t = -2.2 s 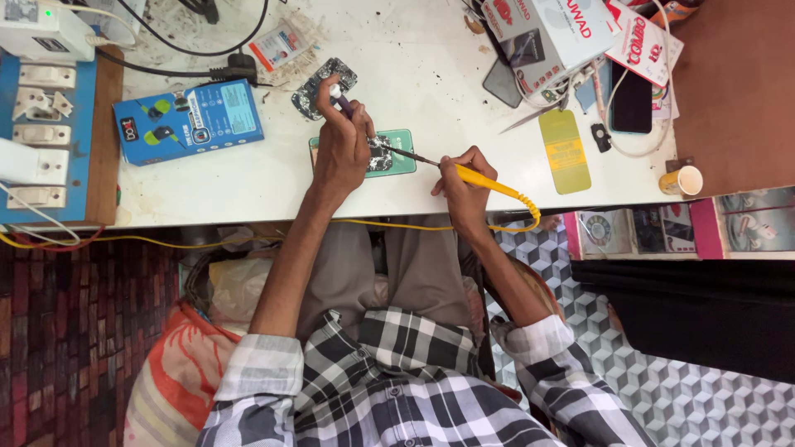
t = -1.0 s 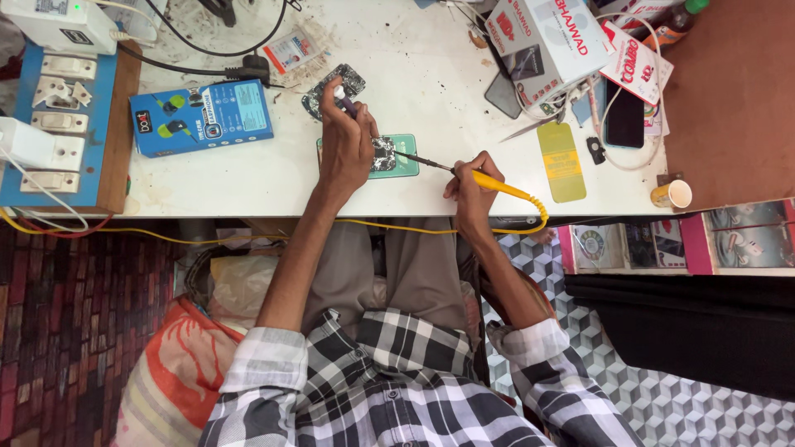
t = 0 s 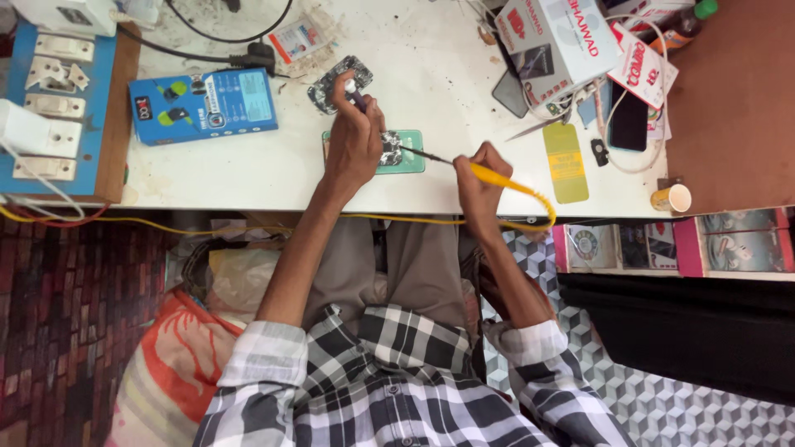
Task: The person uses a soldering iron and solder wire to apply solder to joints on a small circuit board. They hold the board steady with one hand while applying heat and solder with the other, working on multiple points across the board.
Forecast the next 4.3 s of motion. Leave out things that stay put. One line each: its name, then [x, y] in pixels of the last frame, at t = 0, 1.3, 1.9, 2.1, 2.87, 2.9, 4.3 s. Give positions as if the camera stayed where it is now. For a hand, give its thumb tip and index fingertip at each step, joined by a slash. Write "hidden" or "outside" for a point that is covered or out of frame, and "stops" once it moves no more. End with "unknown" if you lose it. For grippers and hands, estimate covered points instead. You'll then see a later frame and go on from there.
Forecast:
yellow soldering iron: [482, 173] [507, 187] [495, 169] [493, 170] [491, 170] [492, 170] [482, 170]
right hand: [461, 157]/[475, 175] [531, 181]/[498, 177] [479, 156]/[477, 159] [479, 156]/[473, 159] [479, 156]/[469, 160] [480, 157]/[470, 161] [464, 154]/[463, 157]

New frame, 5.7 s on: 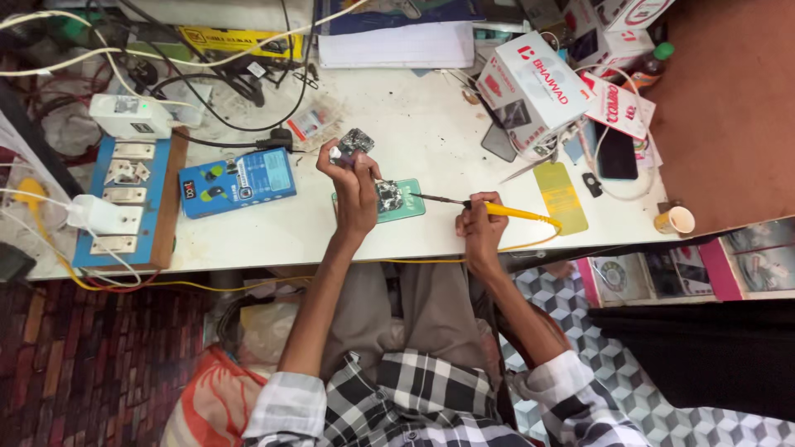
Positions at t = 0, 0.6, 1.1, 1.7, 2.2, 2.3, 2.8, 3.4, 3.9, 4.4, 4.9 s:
yellow soldering iron: [492, 209] [474, 208] [478, 209] [480, 206] [477, 211] [476, 209] [481, 212] [482, 213] [481, 211] [487, 211] [488, 211]
right hand: [476, 198]/[474, 200] [459, 199]/[458, 204] [465, 196]/[464, 202] [467, 195]/[466, 201] [462, 198]/[463, 207] [462, 194]/[463, 203] [467, 196]/[464, 205] [468, 195]/[468, 208] [468, 197]/[467, 206] [475, 196]/[474, 205] [476, 194]/[475, 206]

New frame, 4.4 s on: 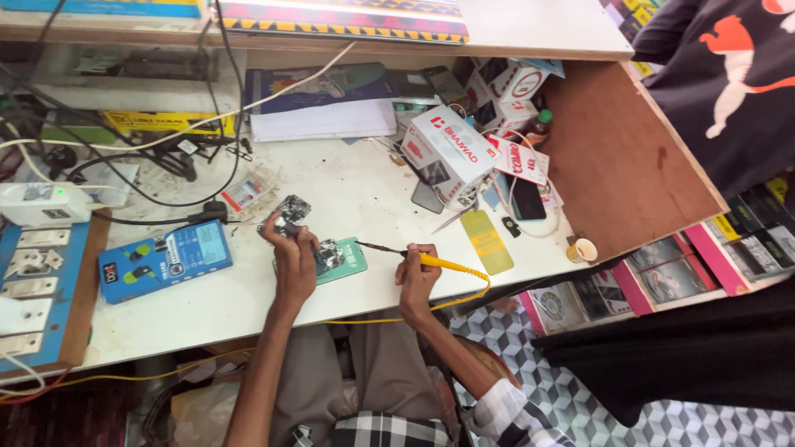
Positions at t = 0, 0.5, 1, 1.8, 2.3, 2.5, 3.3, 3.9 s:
right hand: [414, 246]/[414, 254] [414, 245]/[415, 255] [419, 247]/[417, 258] [413, 248]/[413, 257] [416, 246]/[414, 259] [410, 247]/[410, 259] [403, 243]/[404, 255] [396, 250]/[399, 263]

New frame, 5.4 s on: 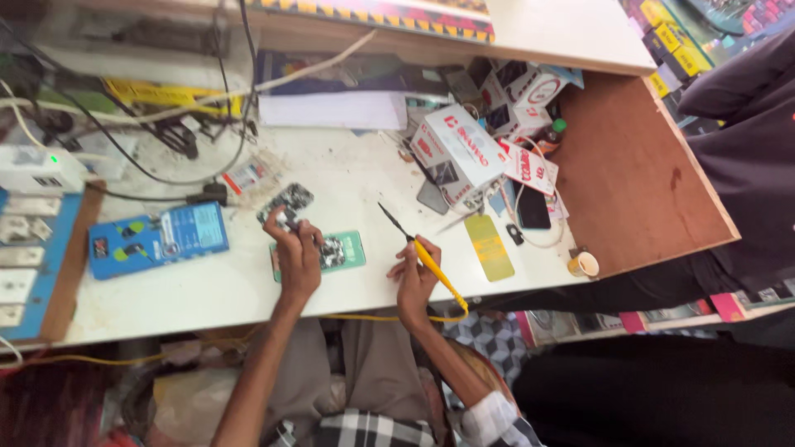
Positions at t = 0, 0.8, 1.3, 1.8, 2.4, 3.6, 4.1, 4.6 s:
right hand: [409, 249]/[413, 241] [400, 253]/[410, 244] [403, 251]/[408, 244] [408, 254]/[409, 247] [409, 250]/[409, 258] [412, 243]/[413, 250] [403, 250]/[407, 255] [403, 249]/[405, 253]

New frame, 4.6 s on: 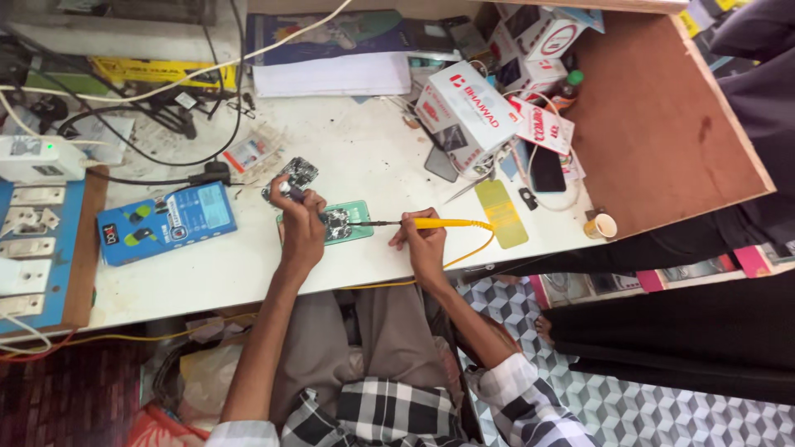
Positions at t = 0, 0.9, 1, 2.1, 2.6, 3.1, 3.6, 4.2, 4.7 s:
yellow soldering iron: [421, 222] [426, 221] [423, 223] [423, 223] [425, 222] [425, 224] [405, 214] [385, 215] [430, 223]
right hand: [407, 216]/[410, 220] [409, 213]/[413, 218] [408, 214]/[413, 219] [407, 215]/[411, 219] [408, 215]/[413, 220] [408, 215]/[414, 221] [388, 209]/[399, 215] [366, 205]/[381, 217] [415, 213]/[416, 225]

